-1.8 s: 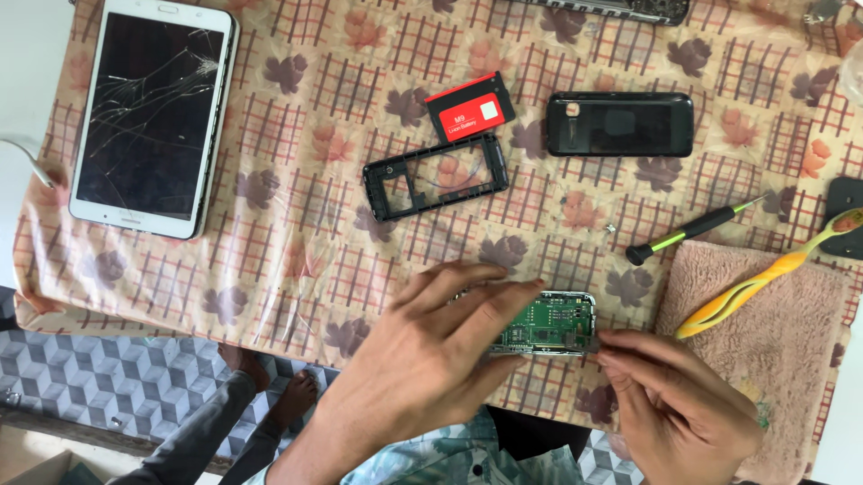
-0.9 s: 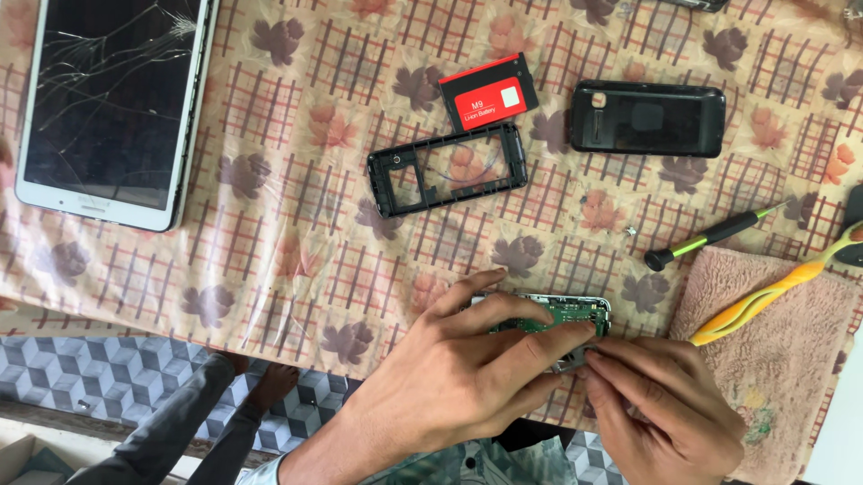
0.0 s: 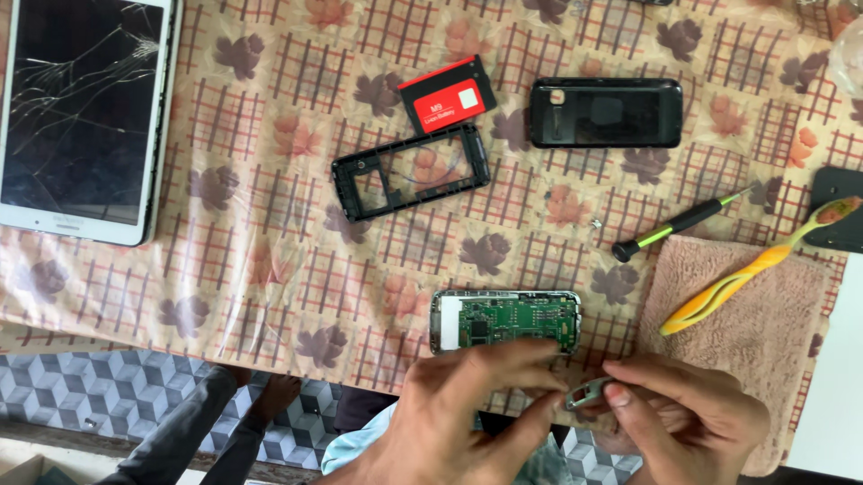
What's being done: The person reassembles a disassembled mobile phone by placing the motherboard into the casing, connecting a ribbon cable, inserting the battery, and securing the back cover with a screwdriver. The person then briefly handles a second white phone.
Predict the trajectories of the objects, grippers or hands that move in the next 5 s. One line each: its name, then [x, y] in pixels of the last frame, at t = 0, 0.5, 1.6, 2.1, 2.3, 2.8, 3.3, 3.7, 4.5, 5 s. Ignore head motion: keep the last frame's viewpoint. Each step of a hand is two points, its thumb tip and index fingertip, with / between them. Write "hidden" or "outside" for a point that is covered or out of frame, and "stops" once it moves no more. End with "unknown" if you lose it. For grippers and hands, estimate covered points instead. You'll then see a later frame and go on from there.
phone body with green circuit board: [507, 321] [507, 321] [507, 321] [507, 321] [507, 321] [510, 321] [516, 319] [519, 319] [520, 315] [528, 310]
small metal SIM holder: [587, 395] [594, 399] [565, 414] [567, 395] [564, 385] [547, 355] [521, 340] [523, 337] [536, 330] [537, 328]
left hand: [560, 404]/[549, 334] [549, 405]/[526, 326] [535, 405]/[477, 379] [538, 391]/[472, 380] [515, 379]/[476, 319] [502, 386]/[437, 289] [507, 364]/[507, 291] [507, 356]/[505, 288] [522, 326]/[511, 250] [524, 327]/[523, 262]
right hand: [619, 387]/[628, 359] [619, 391]/[619, 367] [586, 404]/[608, 404] [582, 398]/[597, 377] [595, 389]/[588, 346] [570, 365]/[570, 336] [557, 362]/[562, 326] [559, 357]/[561, 327] [565, 352]/[569, 326] [565, 352]/[562, 325]

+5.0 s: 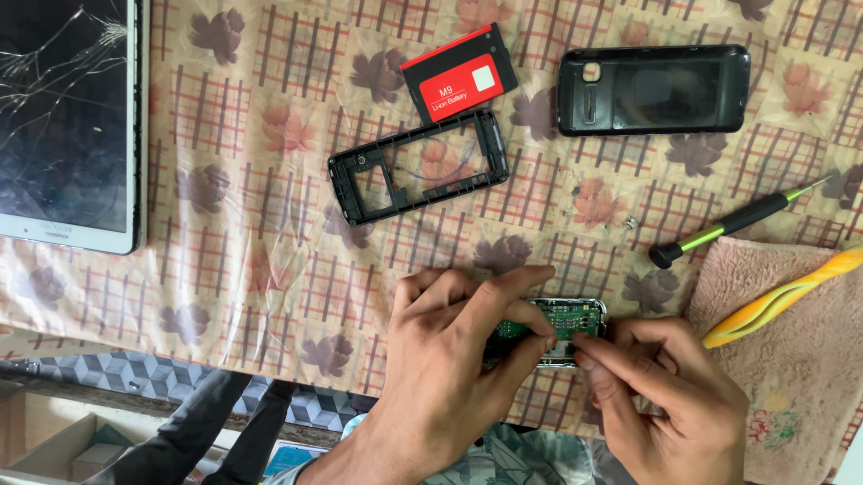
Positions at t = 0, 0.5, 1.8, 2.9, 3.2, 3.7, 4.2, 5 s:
phone body with green circuit board: [550, 327] [550, 336] [541, 357] [542, 339] [528, 334] [518, 360] [534, 334] [516, 308]
small metal SIM holder: [560, 350] [558, 362] [566, 422] [561, 380] stops
yellow toothbrush: [796, 290] [796, 290] [796, 290] [796, 290] [796, 290] [829, 289] [843, 269] outside
pink towel: [782, 358] [782, 358] [782, 358] [782, 358] [782, 358] [771, 371] [781, 392] [853, 377]
left hand: [544, 338]/[546, 268] [539, 349]/[549, 275] [528, 379]/[543, 345] [524, 364]/[536, 325] [492, 333]/[496, 290] [482, 330]/[465, 256] [499, 366]/[500, 286] [488, 347]/[485, 248]
right hand: [589, 358]/[587, 329] [592, 351]/[595, 326] [579, 358]/[588, 328] [579, 353]/[586, 319] [579, 352]/[580, 323] [692, 353]/[745, 322] [722, 352]/[767, 307] [568, 312]/[564, 268]

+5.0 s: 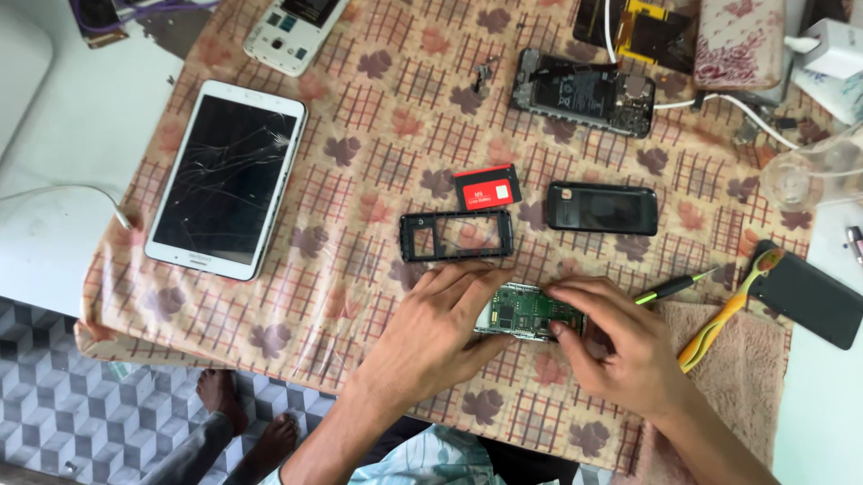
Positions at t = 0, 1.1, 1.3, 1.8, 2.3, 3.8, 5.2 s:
phone body with green circuit board: [523, 313] [529, 304] [529, 304] [529, 304] [529, 308] [534, 304] [540, 301]
black plastic phone frame: [456, 236] [464, 237] [510, 291] [523, 308] [526, 314] [535, 314] [539, 312]
left hand: [505, 344]/[505, 269] [419, 252]/[429, 228] [467, 268]/[485, 254] [499, 356]/[484, 250] [488, 337]/[485, 260] [493, 342]/[496, 295] [499, 340]/[492, 293]
right hand: [557, 325]/[552, 291] [623, 290]/[622, 274] [571, 338]/[603, 267] [570, 351]/[590, 290] [573, 351]/[584, 289] [574, 345]/[572, 286] [574, 341]/[574, 284]

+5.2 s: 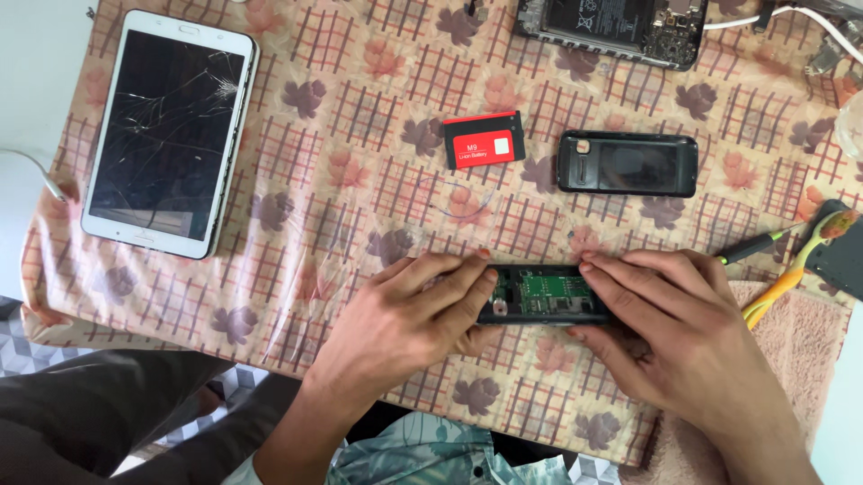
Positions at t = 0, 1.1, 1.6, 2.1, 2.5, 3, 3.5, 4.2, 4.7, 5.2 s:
phone body with green circuit board: [543, 292] [548, 285] [546, 286] [537, 310] [553, 317] [557, 332] [539, 318] [548, 310] [553, 322] [551, 322]
black plastic phone frame: [543, 294] [548, 288] [546, 291] [539, 307] [549, 312] [554, 323] [539, 311] [549, 315] [550, 326] [545, 327]
left hand: [493, 332]/[487, 278] [476, 310]/[493, 287] [510, 325]/[502, 297] [502, 317]/[512, 289] [501, 337]/[507, 316] [509, 333]/[513, 310] [493, 342]/[477, 259] [498, 314]/[509, 293] [490, 337]/[515, 304] [492, 323]/[506, 299]
right hand: [583, 335]/[588, 270] [590, 330]/[594, 270] [556, 329]/[566, 296] [542, 334]/[561, 294] [615, 330]/[618, 310] [608, 355]/[630, 357] [605, 336]/[609, 308] [597, 330]/[593, 288] [595, 332]/[601, 300] [597, 346]/[593, 306]

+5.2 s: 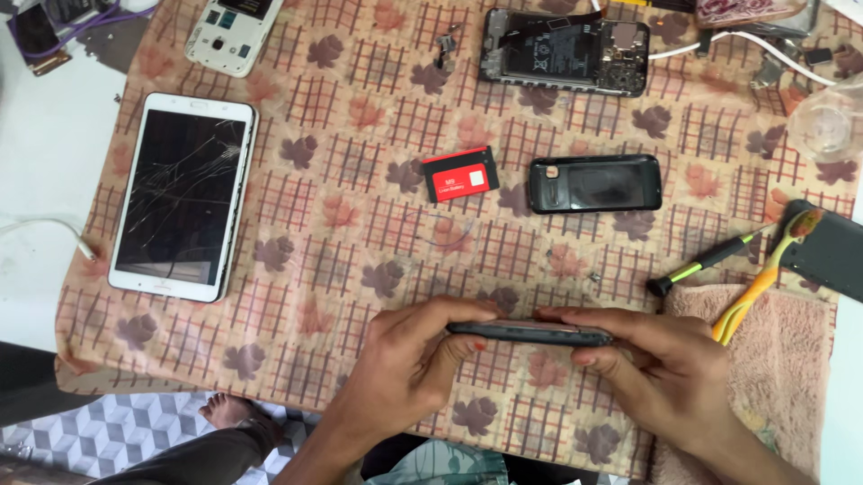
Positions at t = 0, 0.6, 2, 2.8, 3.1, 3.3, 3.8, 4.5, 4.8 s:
phone body with green circuit board: [529, 329] [535, 315] [503, 316] [513, 334] [510, 333] [511, 333] [515, 332] [522, 334] [524, 332]
small metal SIM holder: hidden hidden [551, 337] [524, 338] [519, 340] [526, 341] [532, 343] stops
black plastic phone frame: [529, 335] [532, 316] [500, 315] [513, 334] [511, 335] [512, 335] [516, 334] [521, 335] [523, 334]
left hand: [477, 335]/[486, 311] [474, 329]/[489, 294] [470, 330]/[435, 344] [503, 378]/[500, 329] [502, 381]/[506, 337] [501, 382]/[512, 344] [506, 380]/[520, 338] [509, 380]/[514, 346] [507, 380]/[515, 346]
right hand: [583, 351]/[575, 313] [604, 294]/[569, 278] [588, 354]/[573, 341] [559, 366]/[551, 347] [561, 369]/[552, 354] [562, 357]/[555, 340] [572, 374]/[558, 344] [573, 363]/[568, 339] [581, 345]/[580, 317]

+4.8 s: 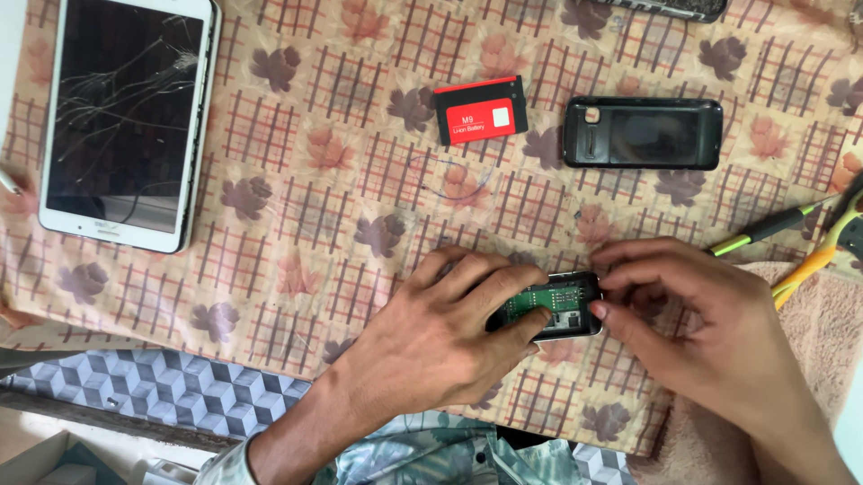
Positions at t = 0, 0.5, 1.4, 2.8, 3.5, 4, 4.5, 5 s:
green and black screwdriver: [758, 232] [758, 232] [719, 311] [711, 364] [740, 358] [734, 369] [715, 347] [720, 366]
left hand: [522, 359]/[534, 320] [522, 357]/[537, 320] [526, 368]/[539, 335] [515, 357]/[527, 328] [520, 357]/[536, 317] [515, 360]/[506, 338] [519, 363]/[522, 330] [520, 363]/[526, 325]
right hand: [604, 317]/[608, 287] [590, 322]/[596, 309] [680, 314]/[710, 287] [643, 341]/[644, 334] [687, 340]/[662, 316] [665, 358]/[647, 332] [660, 334]/[659, 329] [665, 365]/[659, 351]

